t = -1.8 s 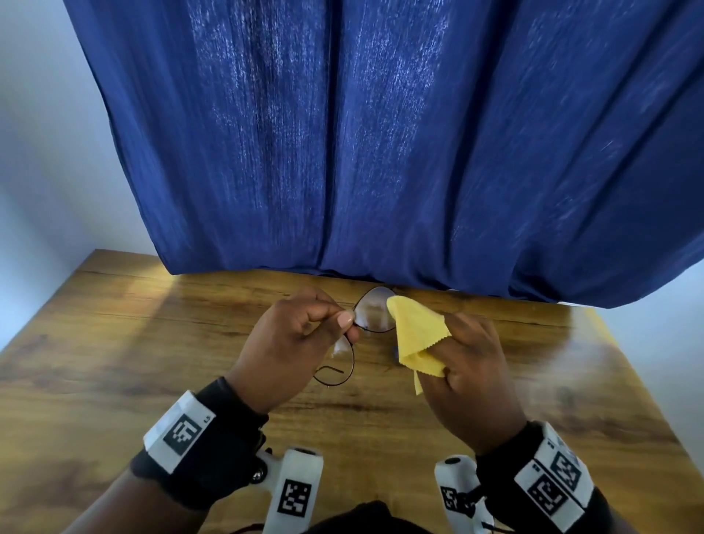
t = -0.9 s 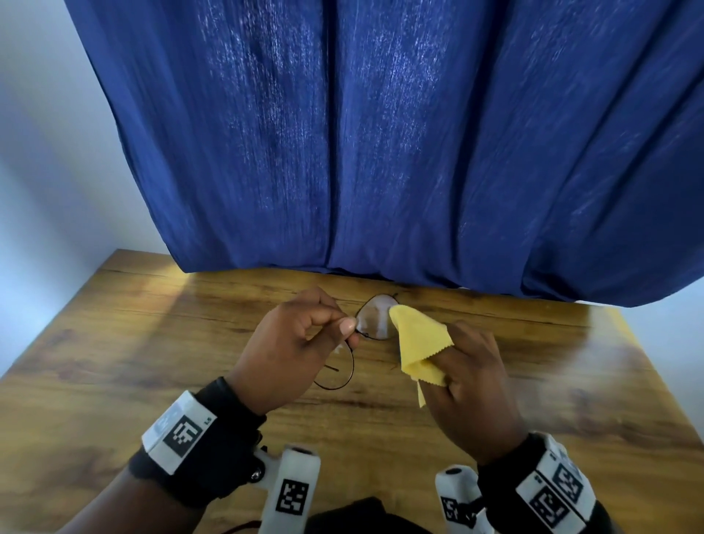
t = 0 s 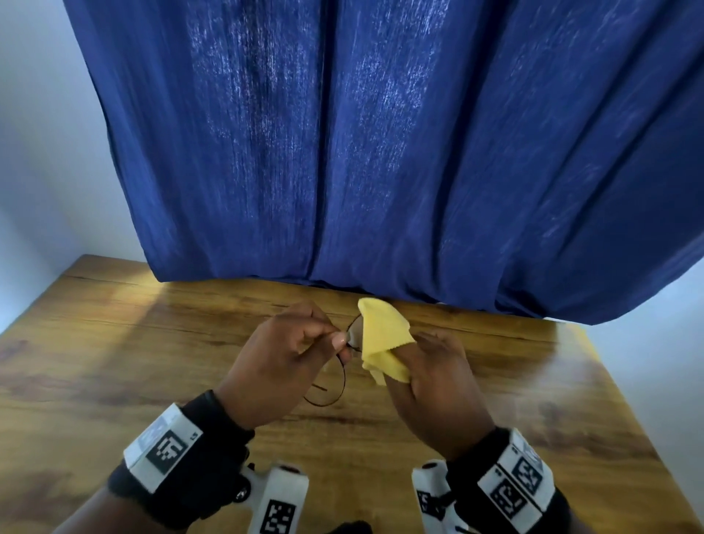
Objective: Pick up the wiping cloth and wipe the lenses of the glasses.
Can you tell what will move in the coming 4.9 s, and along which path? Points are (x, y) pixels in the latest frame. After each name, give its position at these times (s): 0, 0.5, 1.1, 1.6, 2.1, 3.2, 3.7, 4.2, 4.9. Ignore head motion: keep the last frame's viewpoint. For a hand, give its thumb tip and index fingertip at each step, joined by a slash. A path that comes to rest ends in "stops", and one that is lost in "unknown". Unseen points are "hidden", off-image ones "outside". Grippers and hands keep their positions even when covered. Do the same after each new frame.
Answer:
thin metal-framed glasses: (347, 350) (356, 331) (334, 338) (329, 342) (335, 346) (333, 355) (373, 358) (361, 361) (279, 351)
yellow wiping cloth: (385, 338) (397, 339) (367, 341) (352, 353) (356, 351) (365, 353) (407, 344) (444, 358) (351, 331)
left hand: (343, 337)/(350, 361) (353, 318)/(360, 343) (331, 329)/(343, 344) (324, 337)/(335, 351) (332, 339)/(344, 353) (324, 351)/(339, 361) (365, 353)/(380, 366) (348, 352)/(369, 359) (277, 335)/(291, 346)
right hand: (385, 364)/(378, 363) (396, 369)/(397, 377) (372, 366)/(372, 377) (365, 376)/(358, 374) (369, 374)/(363, 373) (374, 375)/(367, 376) (418, 370)/(406, 371) (456, 333)/(418, 342) (368, 319)/(355, 338)

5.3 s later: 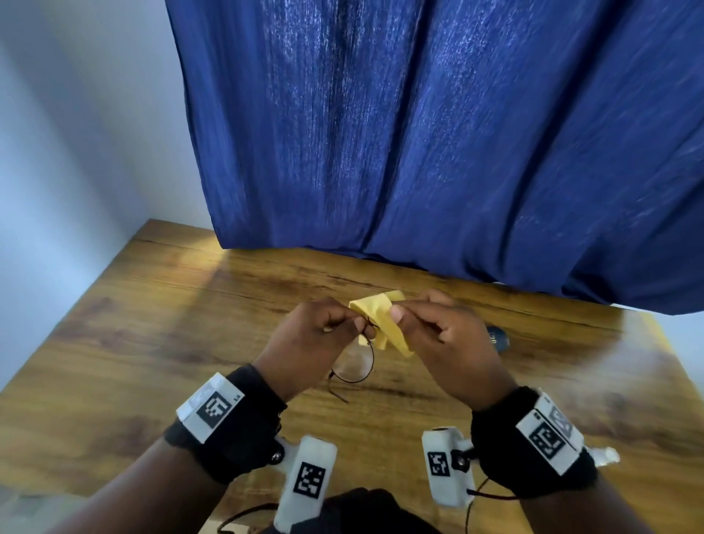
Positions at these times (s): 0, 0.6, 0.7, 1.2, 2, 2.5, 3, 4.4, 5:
thin metal-framed glasses: (364, 328) (404, 329) (399, 327) (391, 334) (395, 334) (425, 332) (397, 341) (432, 316) (389, 302)
yellow wiping cloth: (383, 317) (437, 315) (432, 314) (400, 315) (410, 313) (441, 320) (418, 335) (465, 377) (438, 350)
left hand: (359, 319)/(373, 334) (401, 320)/(415, 333) (396, 318)/(401, 332) (399, 325)/(385, 341) (396, 326)/(405, 339) (418, 324)/(434, 338) (394, 334)/(403, 343) (430, 317)/(431, 318) (380, 299)/(392, 299)
right hand: (396, 308)/(388, 326) (435, 352)/(417, 308) (440, 353)/(420, 323) (428, 332)/(415, 313) (431, 334)/(420, 302) (454, 337)/(439, 301) (428, 353)/(413, 323) (433, 364)/(456, 354) (424, 312)/(456, 321)

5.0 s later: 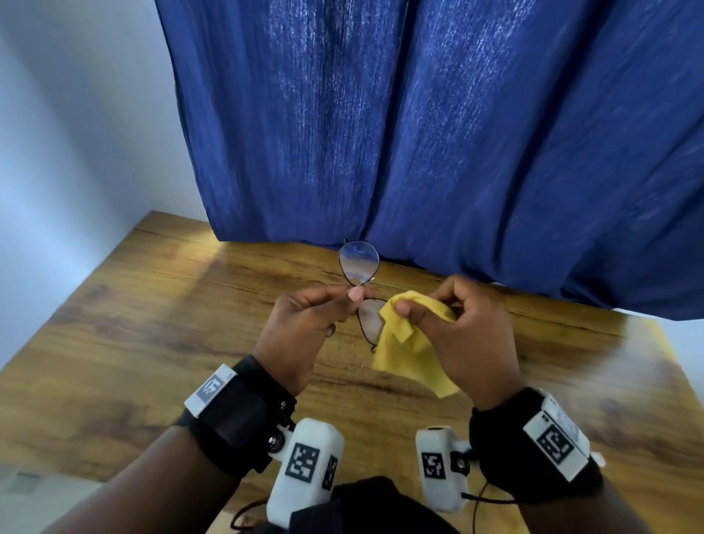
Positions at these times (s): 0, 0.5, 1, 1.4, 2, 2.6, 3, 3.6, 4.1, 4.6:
thin metal-framed glasses: (364, 293) (366, 277) (397, 287) (393, 296) (379, 289) (409, 299) (406, 291) (377, 291) (395, 289) (408, 289)
yellow wiping cloth: (411, 342) (457, 319) (438, 347) (428, 358) (400, 328) (428, 341) (440, 341) (399, 326) (417, 323) (439, 322)
left hand: (354, 290)/(368, 291) (355, 276)/(369, 278) (386, 287)/(398, 288) (382, 294)/(393, 295) (367, 290)/(384, 294) (397, 304)/(416, 305) (391, 291)/(406, 292) (363, 296)/(382, 298) (381, 290)/(398, 292) (397, 290)/(412, 289)
right hand: (398, 304)/(431, 314) (440, 315)/(453, 310) (429, 319)/(437, 315) (416, 337)/(442, 336) (389, 296)/(418, 304) (413, 311)/(446, 319) (425, 314)/(459, 317) (387, 292)/(421, 302) (400, 296)/(437, 305) (419, 295)/(458, 302)

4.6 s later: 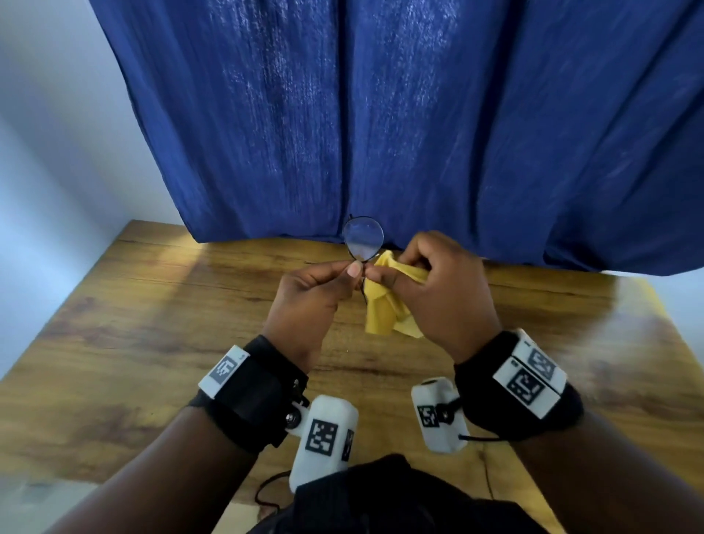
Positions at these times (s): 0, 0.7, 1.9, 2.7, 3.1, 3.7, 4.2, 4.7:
thin metal-framed glasses: (363, 266) (336, 273) (341, 268) (319, 276) (331, 275) (336, 278) (318, 281) (336, 283)
yellow wiping cloth: (391, 295) (378, 315) (431, 334) (424, 333) (381, 287) (359, 295) (331, 317) (332, 322)
left hand: (352, 268)/(368, 266) (324, 272)/(338, 273) (326, 268)/(343, 268) (304, 275)/(322, 277) (314, 274)/(333, 276) (322, 272)/(340, 278) (304, 271)/(319, 281) (322, 274)/(335, 284)
right hand: (368, 270)/(408, 274) (349, 301)/(387, 301) (448, 291)/(439, 284) (407, 301)/(397, 316) (375, 301)/(379, 312) (367, 315)/(352, 303) (330, 334)/(319, 326) (322, 341)/(323, 334)

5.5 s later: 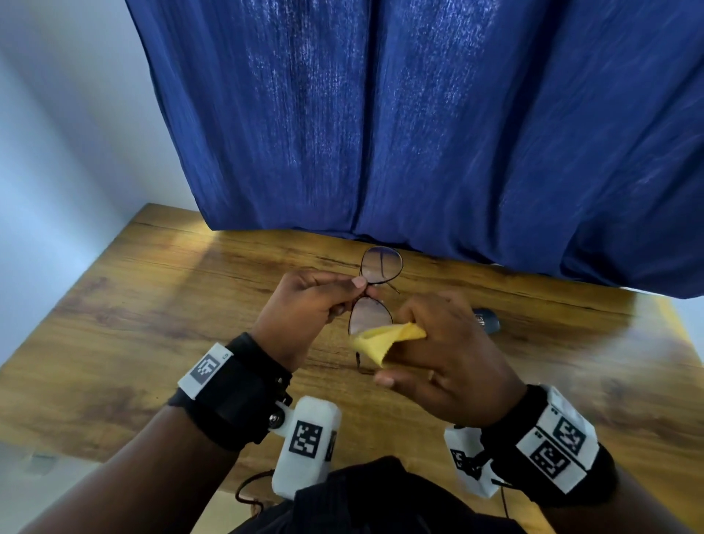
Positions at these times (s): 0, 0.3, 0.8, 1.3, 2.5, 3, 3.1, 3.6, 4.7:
thin metal-framed glasses: (372, 291) (372, 292) (352, 288) (388, 305) (380, 310) (366, 307) (373, 310) (415, 307) (346, 282)
yellow wiping cloth: (384, 339) (379, 321) (375, 330) (419, 299) (434, 269) (429, 292) (419, 288) (460, 276) (374, 289)
left hand: (356, 280)/(372, 294) (359, 282)/(373, 294) (339, 277)/(352, 288) (377, 293)/(390, 301) (374, 301)/(389, 314) (358, 296)/(373, 307) (365, 299)/(378, 311) (405, 298)/(423, 310) (337, 272)/(352, 280)
right hand: (378, 366)/(378, 351) (374, 349)/(377, 335) (365, 346)/(373, 350) (412, 311)/(411, 312) (414, 289)/(422, 285) (408, 306)/(425, 298) (402, 302)/(418, 298) (447, 290)/(463, 290) (365, 300)/(376, 291)

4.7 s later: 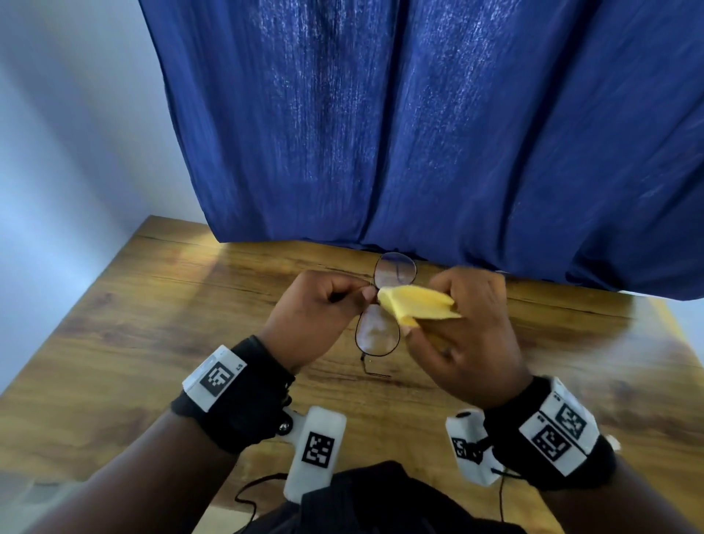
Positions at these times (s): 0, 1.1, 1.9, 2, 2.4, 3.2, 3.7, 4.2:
thin metal-framed glasses: (382, 296) (421, 292) (385, 311) (389, 309) (401, 303) (391, 305) (398, 309) (402, 307)
yellow wiping cloth: (415, 304) (441, 355) (405, 311) (409, 309) (427, 310) (411, 305) (416, 286) (429, 285)
left hand: (373, 287)/(387, 295) (408, 285)/(425, 293) (361, 295)/(375, 318) (363, 300)/(386, 316) (395, 310)/(409, 300) (384, 312)/(402, 301) (388, 306)/(402, 306) (390, 305)/(406, 303)
right hand: (407, 315)/(415, 306) (431, 368)/(447, 339) (397, 324)/(404, 327) (399, 321)/(406, 323) (420, 324)/(416, 320) (405, 320)/(401, 311) (411, 296)/(419, 301) (424, 298)/(433, 300)

